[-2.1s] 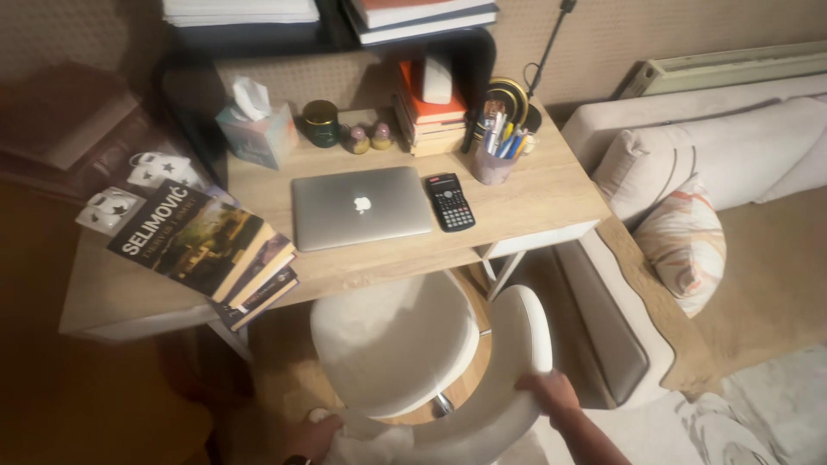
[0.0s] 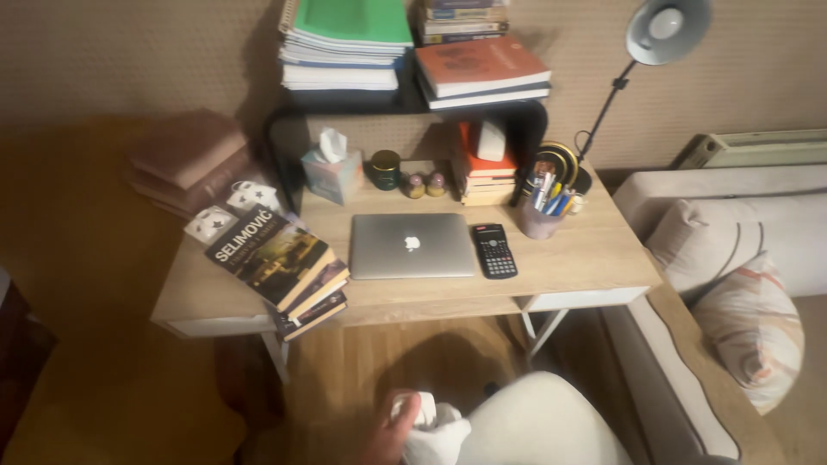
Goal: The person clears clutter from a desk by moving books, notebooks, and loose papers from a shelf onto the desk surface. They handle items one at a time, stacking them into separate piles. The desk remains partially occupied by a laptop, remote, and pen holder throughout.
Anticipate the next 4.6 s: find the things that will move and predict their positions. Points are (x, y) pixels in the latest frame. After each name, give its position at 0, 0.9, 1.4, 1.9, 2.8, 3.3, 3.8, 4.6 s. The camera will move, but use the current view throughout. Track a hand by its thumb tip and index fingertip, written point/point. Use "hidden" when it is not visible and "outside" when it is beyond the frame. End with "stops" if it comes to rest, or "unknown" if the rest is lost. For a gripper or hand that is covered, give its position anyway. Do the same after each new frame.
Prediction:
white cleaning cloth: (434, 434) (362, 352) (373, 292) (377, 270) (453, 252) (465, 297) (472, 272) (479, 249)
orange Matematike textbook: (481, 65) (481, 65) (481, 65) (481, 65) (481, 65) (481, 65) (481, 65) (418, 120)
black planner with gold lettering: (485, 94) (485, 94) (485, 94) (485, 94) (485, 94) (485, 94) (485, 94) (427, 148)
left hand: (414, 400)/(415, 401) (338, 345)/(344, 342) (334, 298)/(335, 292) (309, 274)/(309, 267) (310, 274)/(315, 271) (366, 262)/(367, 257) (362, 166)/(359, 164) (370, 95)/(373, 127)

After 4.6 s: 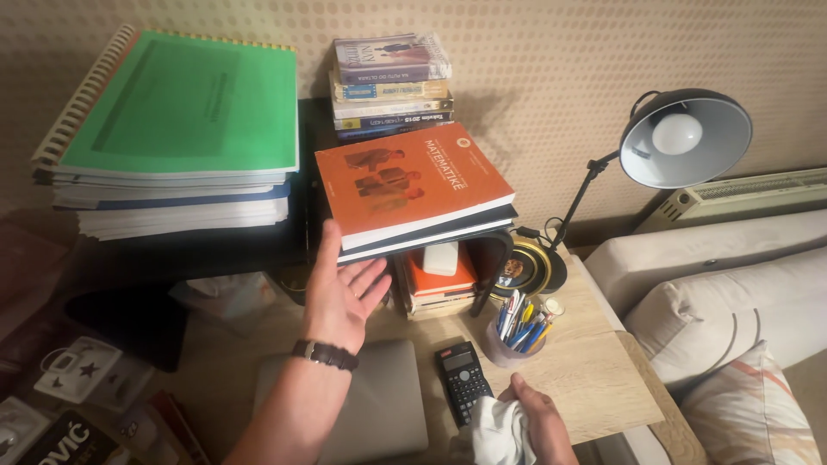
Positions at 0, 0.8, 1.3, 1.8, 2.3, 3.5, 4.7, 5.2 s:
white cleaning cloth: (500, 433) (458, 354) (410, 393) (399, 374) stops
orange Matematike textbook: (412, 181) (414, 205) (404, 214) (414, 210) (413, 220) (440, 205) (627, 424) (599, 397)
black planner with gold lettering: (424, 232) (448, 259) (432, 266) (440, 267) (410, 301) (422, 286) (440, 234) (446, 231)
left hand: (328, 225)/(341, 238) (393, 279)/(381, 280) (367, 248)/(364, 233) (409, 257)/(370, 252) (375, 246)/(362, 257) (399, 221)/(365, 207) (348, 268)/(371, 259) (356, 268)/(362, 262)
right hand: (514, 375)/(499, 404) (476, 280)/(455, 274) (420, 321)/(411, 328) (453, 262)/(447, 261) (445, 250)/(448, 249) (480, 239)/(490, 230) outside/(639, 459) (610, 441)/(607, 437)

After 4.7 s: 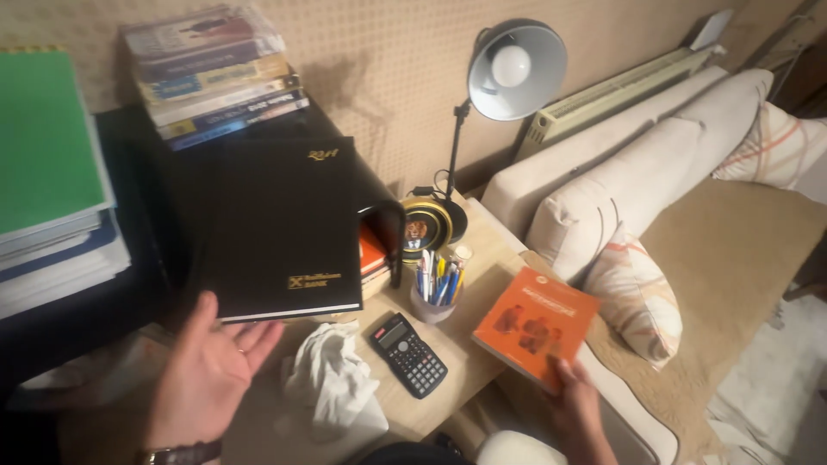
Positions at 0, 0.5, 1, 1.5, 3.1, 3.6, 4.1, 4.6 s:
orange Matematike textbook: (536, 325) (512, 312) (506, 295) hidden hidden hidden hidden hidden
black planner with gold lettering: (278, 230) (283, 226) (362, 234) (497, 314) (486, 332) stops
lilac Džulija Kvin paperback: (200, 39) (200, 39) (200, 39) (200, 39) (200, 39) (186, 25) (194, 43) (211, 91)
blue and tan Robovi Prošlosti paperback: (215, 79) (215, 79) (215, 79) (215, 79) (215, 79) (208, 69) (213, 86) (227, 143)
cream Vesna Dedić paperback: (225, 101) (225, 101) (225, 101) (225, 101) (225, 101) (219, 90) (225, 107) (242, 165)
grey Takvim book: (233, 116) (233, 116) (233, 116) (233, 116) (233, 116) (228, 105) (233, 120) (248, 179)
blue and orange Namaz book: (239, 129) (239, 129) (239, 129) (239, 129) (239, 129) (234, 116) (241, 132) (253, 190)
left hand: (207, 298)/(238, 275) (221, 292)/(229, 283) (308, 318)/(305, 307) (426, 367)/(417, 326) (248, 329)/(252, 294) (158, 117)/(139, 138) (191, 118)/(158, 126) (197, 190)/(159, 190)
right hand: (553, 358)/(552, 349) (529, 344)/(527, 342) (516, 306)/(480, 291) (542, 336)/(528, 320) (502, 297)/(496, 269) (294, 89)/(319, 84) (276, 111)/(280, 87) (309, 163)/(311, 138)

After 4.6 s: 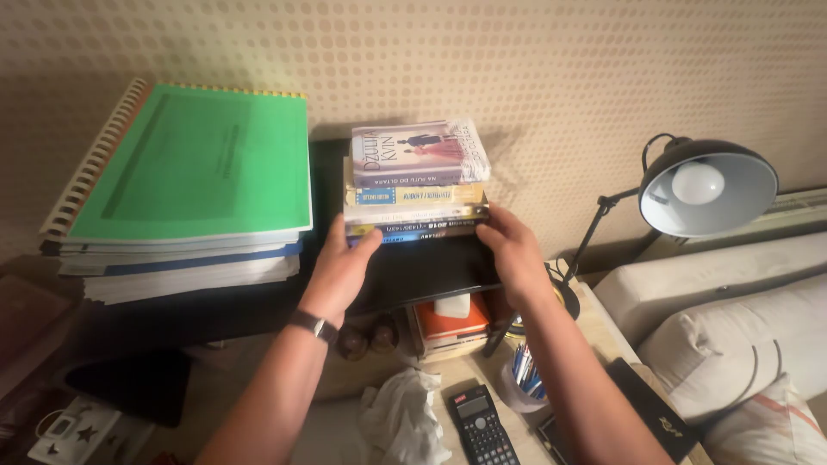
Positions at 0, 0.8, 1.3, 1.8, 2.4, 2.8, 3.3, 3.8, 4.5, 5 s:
lilac Džulija Kvin paperback: (419, 151) (445, 216) (450, 220) (575, 322) outside outside stops
blue and tan Robovi Prošlosti paperback: (413, 194) (434, 228) (434, 228) (434, 228) (434, 228) (434, 228) (434, 228) (420, 248) (649, 385) (649, 447)
cream Vesna Dedić paperback: (415, 213) (415, 279) stops
grey Takvim book: (416, 226) (414, 296) stops
blue and orange Namaz book: (416, 236) (414, 306) stops
left hand: (379, 226)/(343, 213) (361, 297)/(326, 264) (403, 369)/(401, 335) (410, 381)/(415, 356) (416, 387)/(425, 367) (428, 386)/(438, 363) (427, 342)/(414, 295) (407, 296)/(380, 271) (525, 442)/(519, 372) (435, 361)/(439, 337)
right hand: (469, 226)/(473, 202) (550, 285)/(547, 265) (498, 220)/(522, 210) (643, 324)/(593, 298) outside outside (547, 246)/(547, 220) (479, 285)/(492, 266) (671, 449)/(647, 428) outside

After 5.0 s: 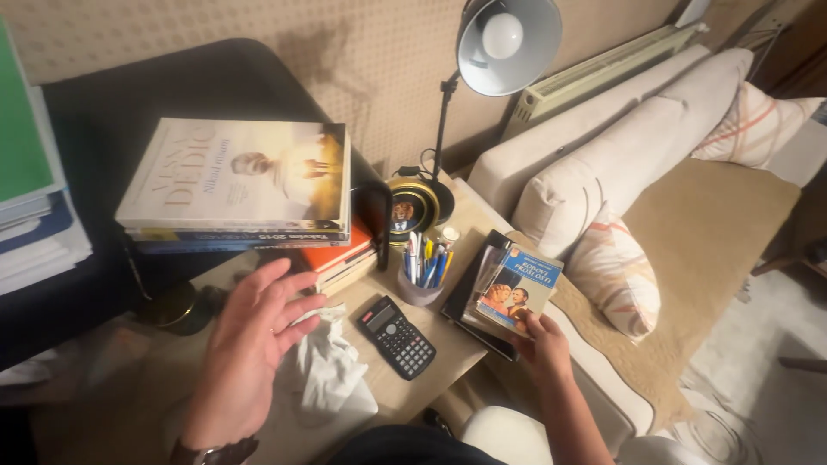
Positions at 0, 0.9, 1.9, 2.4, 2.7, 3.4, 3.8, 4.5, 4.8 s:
blue and tan Robovi Prošlosti paperback: (518, 291) (457, 322) (457, 322) hidden hidden hidden hidden hidden hidden
cream Vesna Dedić paperback: (240, 173) (228, 178) (493, 231) (530, 286) (521, 292) (504, 284) (504, 284) hidden hidden
grey Takvim book: (239, 235) (239, 235) (239, 235) (239, 235) (239, 235) (229, 202) (288, 222) (510, 267) (528, 290)
blue and orange Namaz book: (240, 247) (240, 247) (240, 247) (240, 247) (240, 247) (240, 247) (240, 247) (240, 247) (269, 189)
left hand: (276, 287)/(288, 265) (272, 253)/(258, 232) (385, 316)/(379, 262) (329, 316)/(337, 287) (290, 288)/(307, 277) (260, 263)/(281, 266) (297, 289)/(304, 275) (383, 294)/(397, 278) (307, 231)/(322, 243)
right hand: (530, 314)/(522, 311) (324, 139)/(333, 134) (515, 294)/(512, 280) (544, 322)/(544, 326) (543, 323)/(550, 324) (326, 179)/(339, 162) (404, 225)/(390, 217) (538, 306)/(535, 288) (552, 320)/(558, 310)

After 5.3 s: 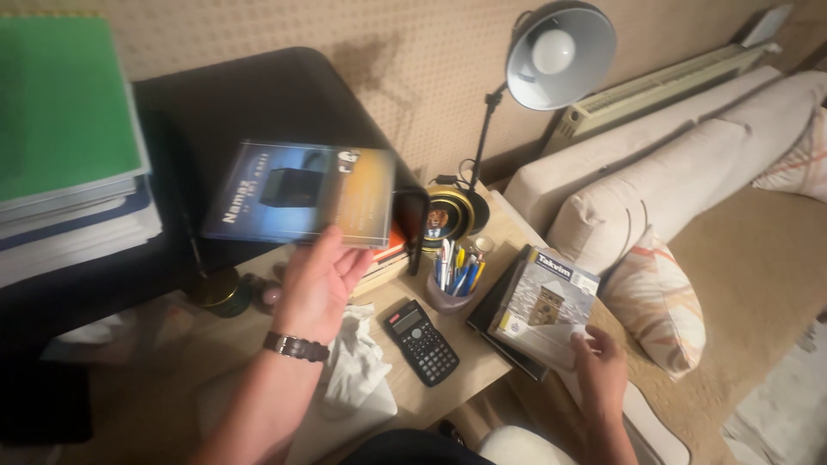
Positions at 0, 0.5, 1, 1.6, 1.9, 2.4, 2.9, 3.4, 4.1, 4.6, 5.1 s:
white cleaning cloth: (354, 359) (354, 359) (354, 359) (391, 331) (424, 327) (349, 341) stops
grey Takvim book: (547, 307) (555, 279) hidden hidden hidden hidden hidden hidden hidden hidden hidden
blue and orange Namaz book: (305, 194) (417, 264) (537, 305) (538, 313) (498, 294) stops
green comb-bound notebook: (62, 106) (62, 106) (62, 106) (62, 106) (62, 106) (62, 106) outside (73, 110) (150, 235) (212, 344) (287, 381)
left hand: (340, 227)/(345, 235) (411, 315)/(428, 301) (417, 365)/(398, 323) (399, 349)/(383, 329) (437, 340)/(410, 309) (219, 431)/(174, 412) outside/(130, 449) outside outside/(19, 263) (122, 426)/(137, 404) (206, 461)/(204, 451)
right hand: (579, 337)/(586, 328) (560, 288)/(512, 286) (599, 314)/(590, 309) (590, 332)/(589, 334) (581, 297)/(578, 299) (352, 205)/(356, 185) (121, 141)/(162, 139) (219, 136)/(236, 136) (354, 214)/(353, 200) (377, 255)/(365, 251) (403, 331)/(400, 333)

